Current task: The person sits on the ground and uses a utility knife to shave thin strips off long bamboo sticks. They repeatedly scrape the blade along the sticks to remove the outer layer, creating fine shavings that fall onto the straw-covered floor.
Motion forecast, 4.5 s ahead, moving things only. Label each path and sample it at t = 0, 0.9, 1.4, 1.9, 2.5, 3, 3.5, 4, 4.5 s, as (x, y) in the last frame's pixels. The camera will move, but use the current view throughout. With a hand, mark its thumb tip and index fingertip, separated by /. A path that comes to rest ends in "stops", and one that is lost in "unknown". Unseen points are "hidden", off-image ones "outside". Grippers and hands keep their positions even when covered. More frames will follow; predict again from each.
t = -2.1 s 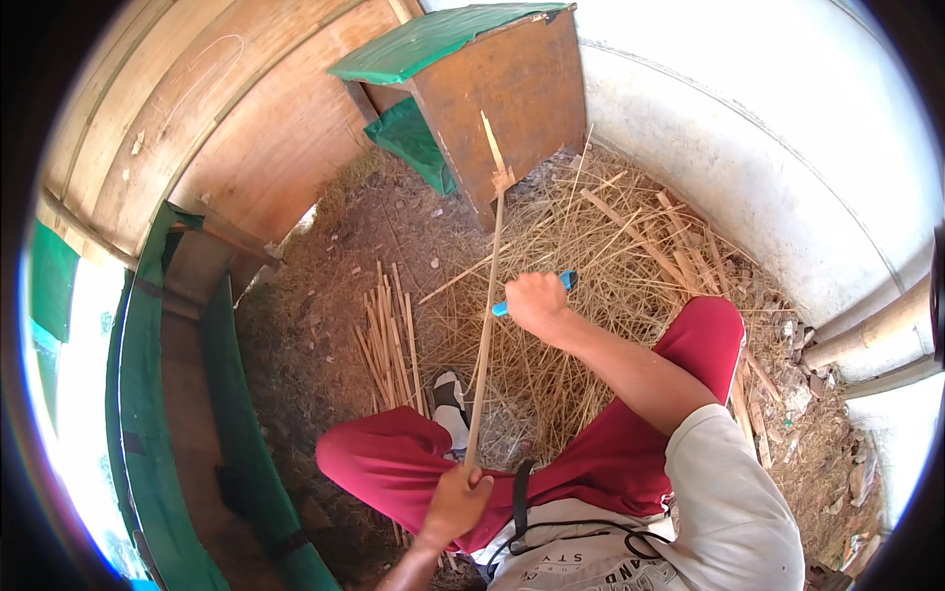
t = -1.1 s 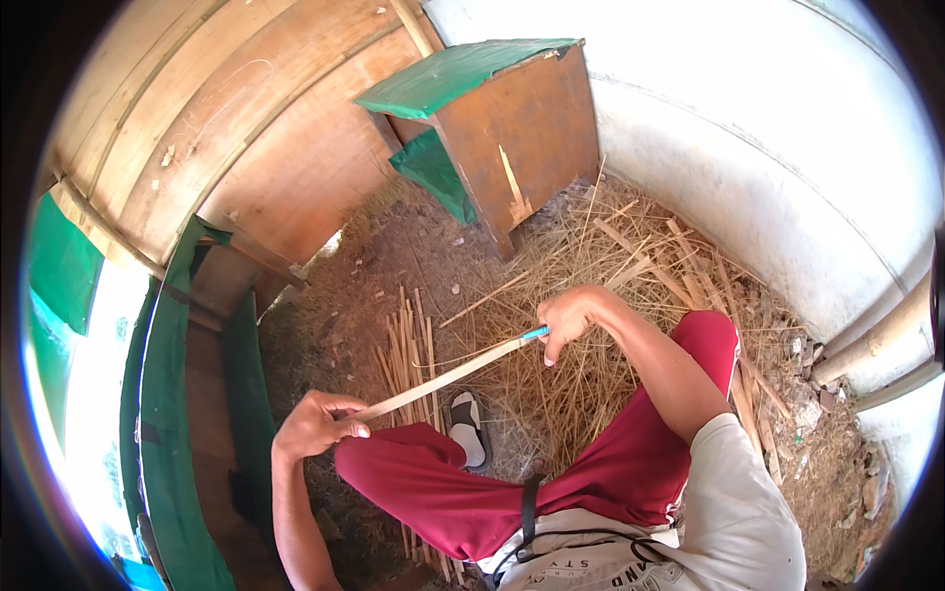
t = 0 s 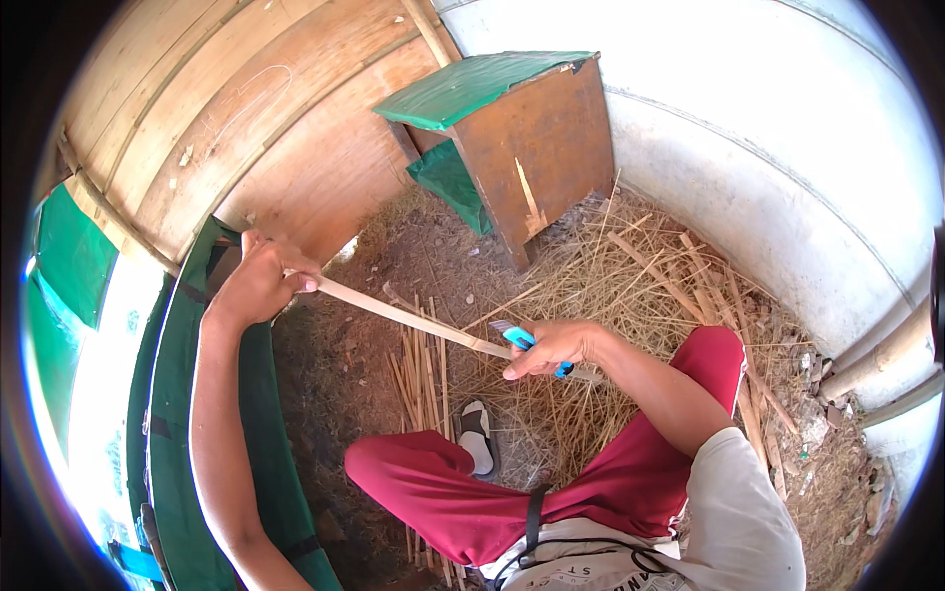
long bamboo strip: (440, 329) (445, 277) (491, 275) (507, 267) (507, 265) (512, 265) (511, 266) (507, 269) (506, 275)
blue utility knife: (532, 347) (593, 510) (614, 513) stops
dark metal machete: hidden (707, 512) (707, 512) hidden hidden hidden (756, 463) (564, 289) (565, 337)
left hand: (311, 283)/(314, 286) (386, 226)/(383, 228) (449, 225)/(446, 225) (470, 215)/(468, 224) (479, 214)/(476, 220) (484, 213)/(481, 221) (489, 217)/(488, 217) (478, 221)/(477, 222) (482, 224)/(481, 225)
right hand: (510, 383)/(542, 361) (596, 520)/(602, 499) (707, 484)/(729, 479) (681, 519)/(696, 521) (689, 517)/(701, 521) (698, 515)/(707, 520) (758, 462)/(756, 471) (582, 312)/(595, 306) (558, 328)/(563, 319)

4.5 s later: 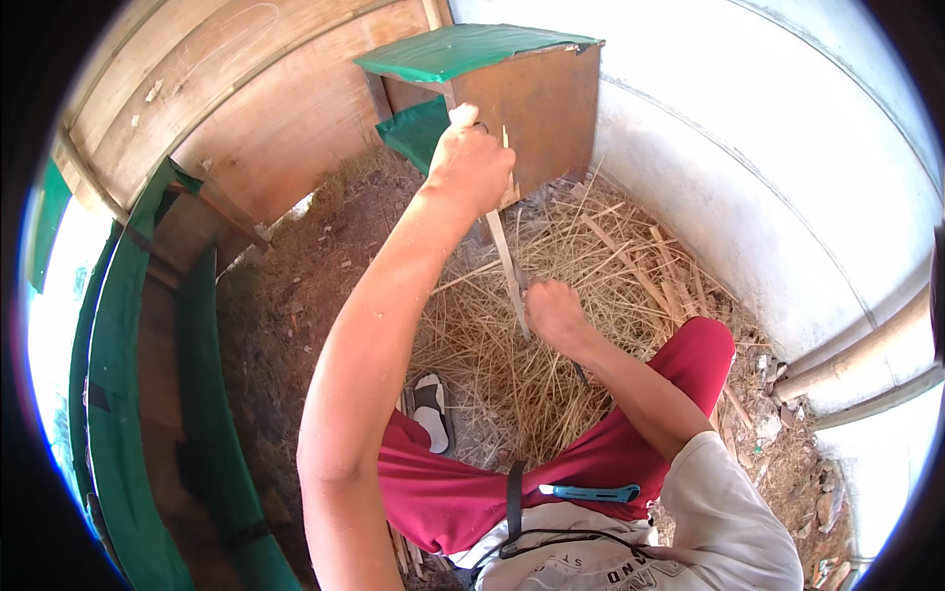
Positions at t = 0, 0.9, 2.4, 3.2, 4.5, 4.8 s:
long bamboo strip: (498, 232) (499, 233) (490, 192) (513, 220) (494, 229) (498, 229)
dark metal machete: (543, 307) (544, 336) (562, 289) (543, 282) (521, 274) (526, 281)
left hand: (480, 175)/(477, 176) (475, 185)/(471, 185) (465, 117)/(458, 132) (496, 165)/(493, 171) (481, 178)/(479, 179) (476, 188)/(474, 183)
right hand: (535, 297)/(540, 288) (539, 342)/(545, 334) (561, 299)/(569, 298) (539, 279)/(548, 283) (519, 263)/(526, 269) (519, 276)/(526, 285)

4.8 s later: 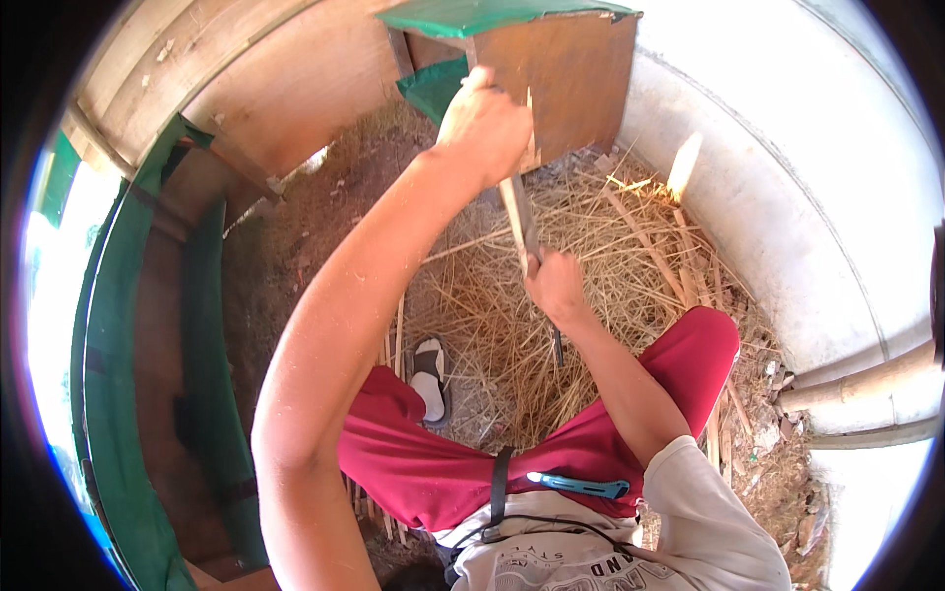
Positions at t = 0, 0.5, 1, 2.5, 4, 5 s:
long bamboo strip: (509, 201) (501, 203) (508, 203) (464, 188) (439, 212) (500, 171)
dark metal machete: (536, 259) (529, 249) (542, 287) (547, 328) (675, 476) hidden
left hand: (488, 154)/(487, 149) (486, 161)/(482, 148) (490, 151)/(488, 148) (418, 120)/(411, 125) (278, 304)/(273, 297) (336, 245)/(307, 233)
right hand: (529, 252)/(536, 263) (523, 250)/(535, 267) (537, 283)/(546, 294) (548, 343)/(554, 342) (678, 467)/(679, 479) (736, 303)/(740, 300)

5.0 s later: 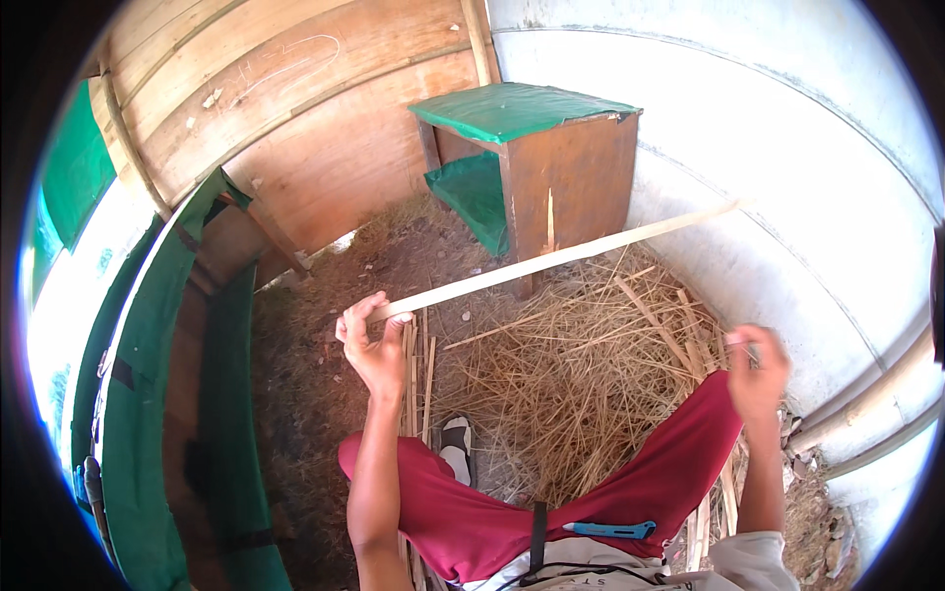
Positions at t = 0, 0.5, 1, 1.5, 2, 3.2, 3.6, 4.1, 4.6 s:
long bamboo strip: (546, 262) (540, 273) (539, 313) (530, 308) (539, 251) (577, 316) (557, 315) (512, 373) (502, 400)
blue utility knife: (611, 530) (590, 528) (663, 387) (584, 307) (576, 299) (623, 276) (601, 289) (569, 310) (537, 370)
left hand: (404, 315)/(383, 300) (408, 323)/(380, 306) (419, 328)/(385, 300) (423, 315)/(379, 289) (530, 363)/(518, 333) (550, 369)/(570, 379) (532, 351)/(544, 367) (494, 398)/(511, 414) (489, 425)/(505, 440)
right hand: (734, 351)/(738, 348) (601, 535)/(608, 522) (653, 412)/(662, 395) (573, 315)/(580, 310) (553, 305)/(551, 303) (598, 256)/(590, 257) (572, 275)/(568, 280) (565, 315)/(569, 315) (538, 380)/(545, 368)

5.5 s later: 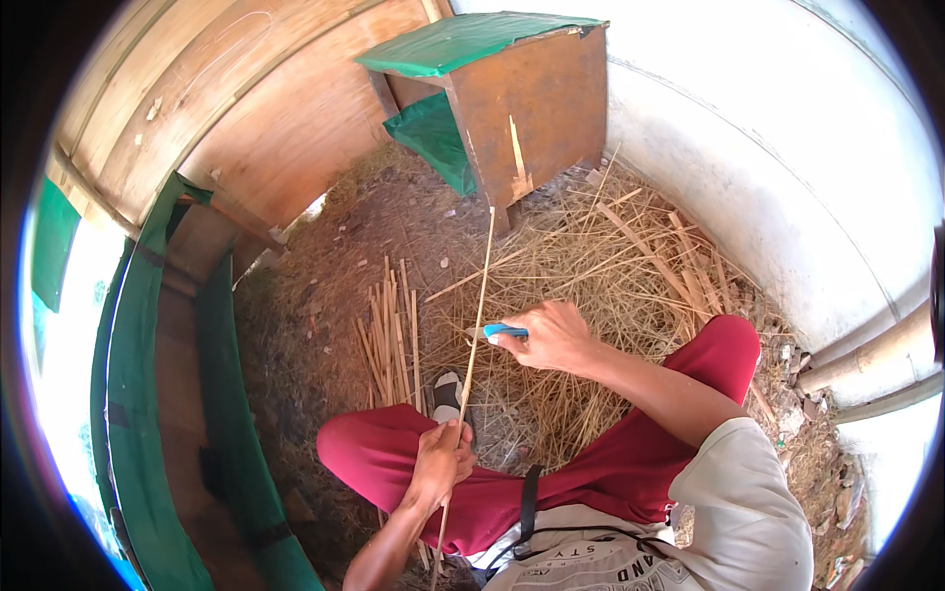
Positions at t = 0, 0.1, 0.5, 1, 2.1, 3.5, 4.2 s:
long bamboo strip: (467, 387) (474, 395) (484, 423) (467, 394) (497, 393) (466, 414) (486, 377)
blue utility knife: (506, 331) (518, 305) (598, 248) (541, 308) (539, 303) (555, 273) (547, 257)
left hand: (454, 421)/(467, 441) (455, 434)/(469, 454) (448, 492)/(466, 512) (456, 429)/(475, 437) (480, 422)/(493, 437) (448, 478)/(467, 488) (467, 431)/(490, 441)
right hand: (495, 334)/(506, 321) (508, 313)/(517, 306) (585, 249)/(602, 267) (522, 311)/(526, 307) (522, 308)/(531, 302) (546, 277)/(564, 285) (537, 265)/(543, 267)

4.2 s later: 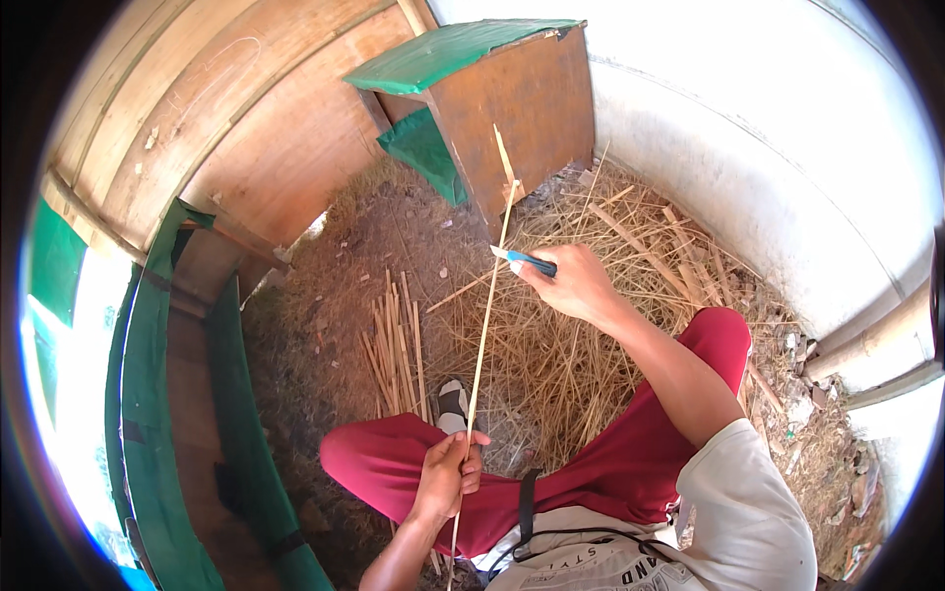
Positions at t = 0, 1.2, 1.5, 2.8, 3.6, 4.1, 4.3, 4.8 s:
long bamboo strip: (477, 381) (486, 380) (453, 378) (463, 414) (474, 386) (470, 385) (470, 379) (472, 374)
blue utility knife: (530, 262) (532, 261) (495, 343) (531, 263) (509, 329) (506, 332) (503, 344) (499, 349)
left hand: (461, 435)/(484, 444) (468, 421)/(486, 439) (444, 409)/(465, 421) (445, 475)/(468, 484) (459, 432)/(484, 440) (460, 422)/(484, 430) (458, 410)/(484, 417) (463, 396)/(482, 409)
right hand: (519, 269)/(527, 271) (514, 269)/(516, 267) (485, 352)/(488, 334) (523, 265)/(533, 265) (500, 338)/(503, 327) (500, 340)/(502, 331) (498, 354)/(499, 343) (492, 356)/(495, 341)

